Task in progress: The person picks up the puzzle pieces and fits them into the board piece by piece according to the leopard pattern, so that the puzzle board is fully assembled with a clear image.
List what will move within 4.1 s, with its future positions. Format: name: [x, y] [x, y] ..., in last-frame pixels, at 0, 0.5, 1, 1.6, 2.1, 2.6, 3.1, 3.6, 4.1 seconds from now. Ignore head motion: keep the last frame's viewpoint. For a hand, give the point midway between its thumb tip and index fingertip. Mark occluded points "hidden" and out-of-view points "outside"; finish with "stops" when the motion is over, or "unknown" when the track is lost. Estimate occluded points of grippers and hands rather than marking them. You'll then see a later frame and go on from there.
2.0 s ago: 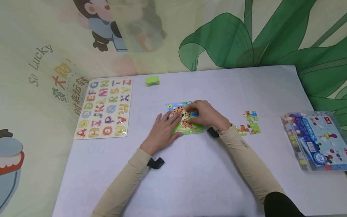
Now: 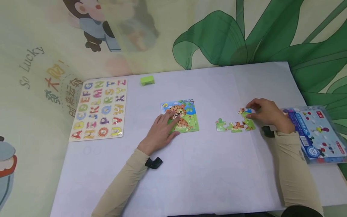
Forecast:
blue and green puzzle piece: [246, 112] [236, 108] [198, 109] [190, 113] stops
right hand: [248, 112] [237, 107] [200, 109] [188, 114] [189, 115] [188, 115] [187, 115] [189, 115] [190, 113]

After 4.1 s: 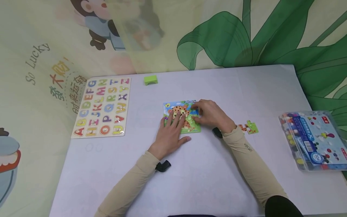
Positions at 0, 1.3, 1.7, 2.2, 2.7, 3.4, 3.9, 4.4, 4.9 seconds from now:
green grass corner puzzle piece: [223, 127] [223, 127] [223, 127] [225, 127] [223, 129] [194, 126] [170, 126] [173, 127] [173, 128]
left hand: [186, 127] [188, 124] [188, 124] [186, 123] [184, 122] [169, 125] [169, 125] [170, 130] [172, 128]
right hand: [193, 114] [193, 116] [211, 114] [227, 129] [226, 131] [196, 127] [175, 129] [180, 127] [220, 121]

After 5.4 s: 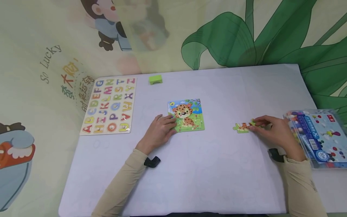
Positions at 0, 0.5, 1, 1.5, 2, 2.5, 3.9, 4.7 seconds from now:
leopard body puzzle piece: [242, 127] [243, 127] [241, 128] [240, 128] [241, 129] [236, 130] [200, 121] [187, 122]
right hand: [252, 125] [243, 127] [238, 130] [238, 130] [238, 131] [233, 132] [198, 124] [185, 124]

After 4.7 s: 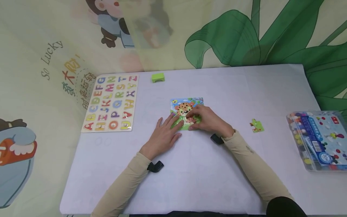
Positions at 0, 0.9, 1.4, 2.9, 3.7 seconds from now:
green corner puzzle piece with leopard tail: [257, 126] [257, 126] [257, 126] [201, 121] [200, 121]
left hand: [181, 128] [183, 128] [188, 130] [193, 131] [194, 132]
right hand: [188, 123] [251, 118] [257, 127] [199, 123] [199, 122]

